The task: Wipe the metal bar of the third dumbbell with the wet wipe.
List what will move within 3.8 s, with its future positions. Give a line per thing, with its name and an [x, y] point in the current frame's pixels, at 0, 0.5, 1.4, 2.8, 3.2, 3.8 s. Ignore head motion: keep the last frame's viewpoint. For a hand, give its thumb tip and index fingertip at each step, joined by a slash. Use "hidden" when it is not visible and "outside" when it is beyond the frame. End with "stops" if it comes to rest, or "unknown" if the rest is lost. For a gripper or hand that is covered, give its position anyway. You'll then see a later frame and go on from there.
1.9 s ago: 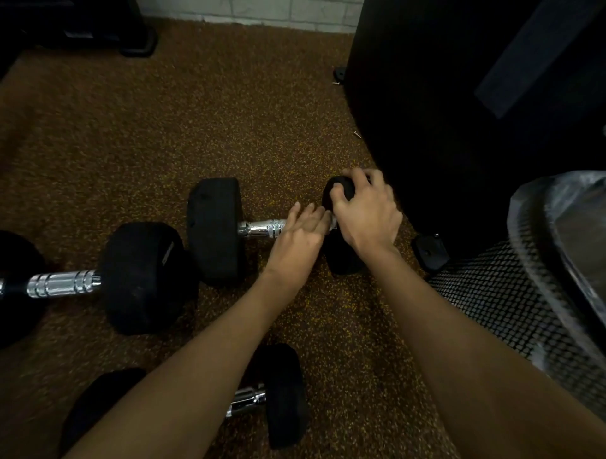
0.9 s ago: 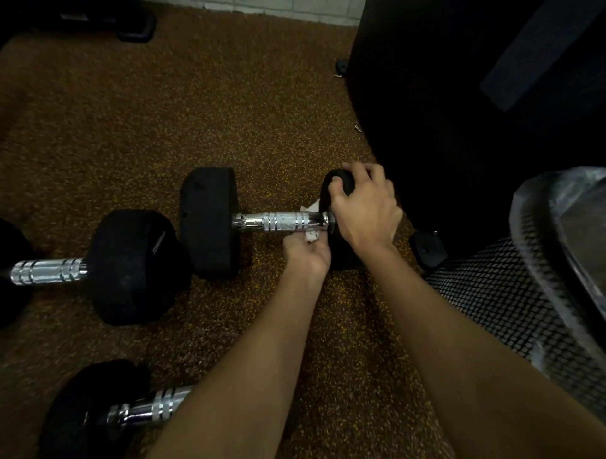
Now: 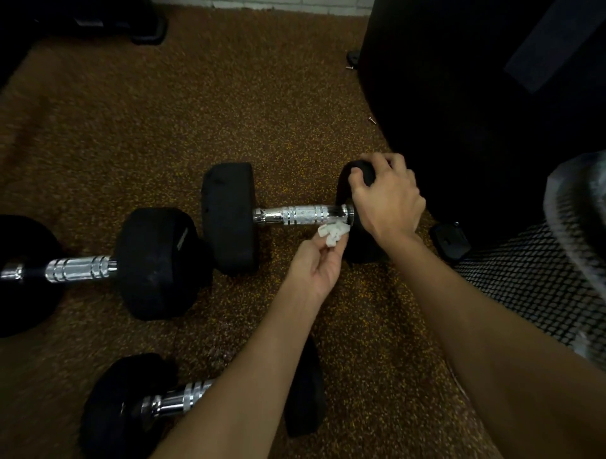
white wet wipe: [333, 232] [329, 230] [323, 228] [311, 193] [299, 163] [307, 199]
left hand: [336, 234]/[343, 222] [333, 216]/[343, 188] [340, 195]/[326, 196] [301, 176]/[306, 174] [273, 155]/[273, 150] [250, 180]/[234, 156]
right hand: [357, 167]/[366, 155] [358, 168]/[367, 155] [358, 168]/[367, 154] [347, 150]/[355, 134] [297, 177]/[301, 151] [316, 193]/[313, 194]

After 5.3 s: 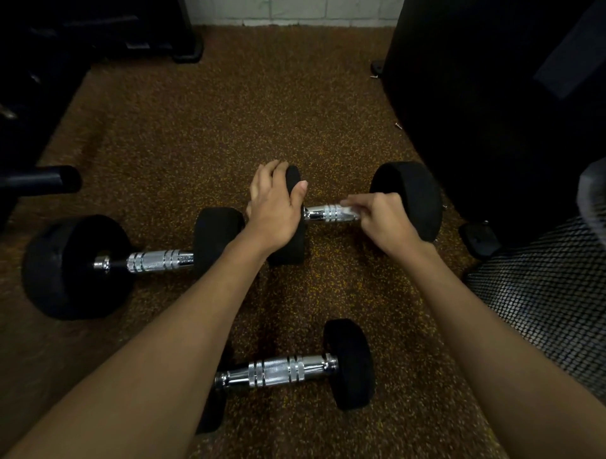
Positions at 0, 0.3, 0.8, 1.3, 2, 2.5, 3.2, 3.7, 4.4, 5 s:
white wet wipe: [349, 210] [331, 216] [345, 229] [359, 242] [338, 234] [346, 218] [340, 209] [346, 206] [324, 204] [313, 204]
right hand: [357, 209]/[344, 201] [339, 217]/[324, 203] [346, 210]/[332, 204] [368, 242]/[361, 234] [339, 231]/[333, 218] [345, 220]/[336, 214] [351, 213]/[338, 203] [357, 209]/[348, 203] [327, 202]/[317, 204] [315, 197]/[304, 201]

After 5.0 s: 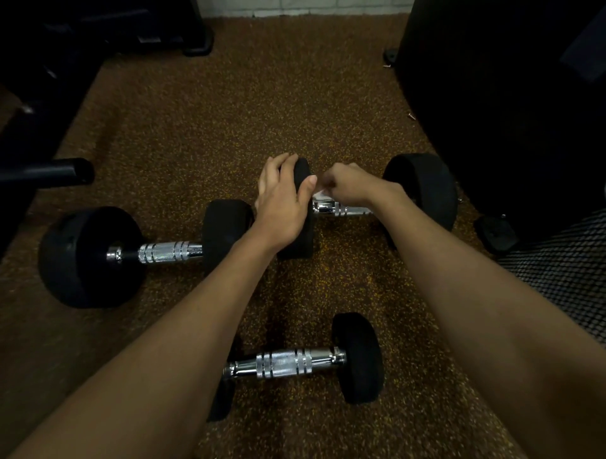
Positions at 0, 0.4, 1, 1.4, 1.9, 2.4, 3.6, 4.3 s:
white wet wipe: [323, 197] [341, 199] [341, 203] [338, 202] [334, 201] [330, 227] [326, 209] [328, 196]
right hand: [324, 190]/[313, 193] [344, 191]/[332, 195] [352, 200]/[335, 194] [331, 216]/[313, 200] [335, 208]/[323, 191] [334, 245]/[319, 226] [327, 216]/[320, 202] [339, 204]/[332, 190]

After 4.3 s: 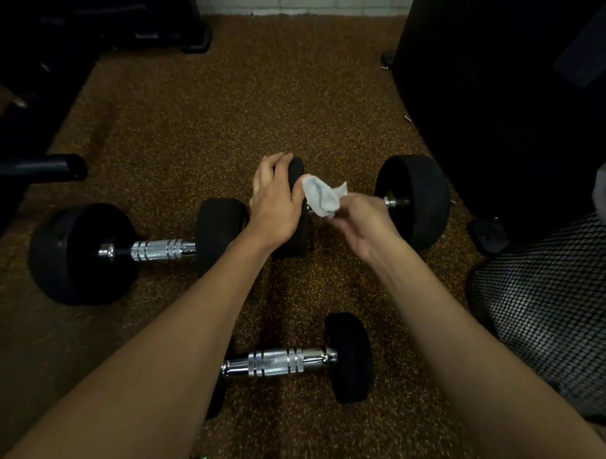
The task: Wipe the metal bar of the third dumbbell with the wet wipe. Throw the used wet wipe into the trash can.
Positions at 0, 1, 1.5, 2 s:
white wet wipe: [322, 196] [325, 218] [439, 203] outside
left hand: [304, 173]/[289, 150] [307, 176]/[290, 153] [424, 170]/[405, 173] outside
right hand: [333, 204]/[327, 190] [339, 235]/[323, 207] [460, 199]/[439, 177] outside

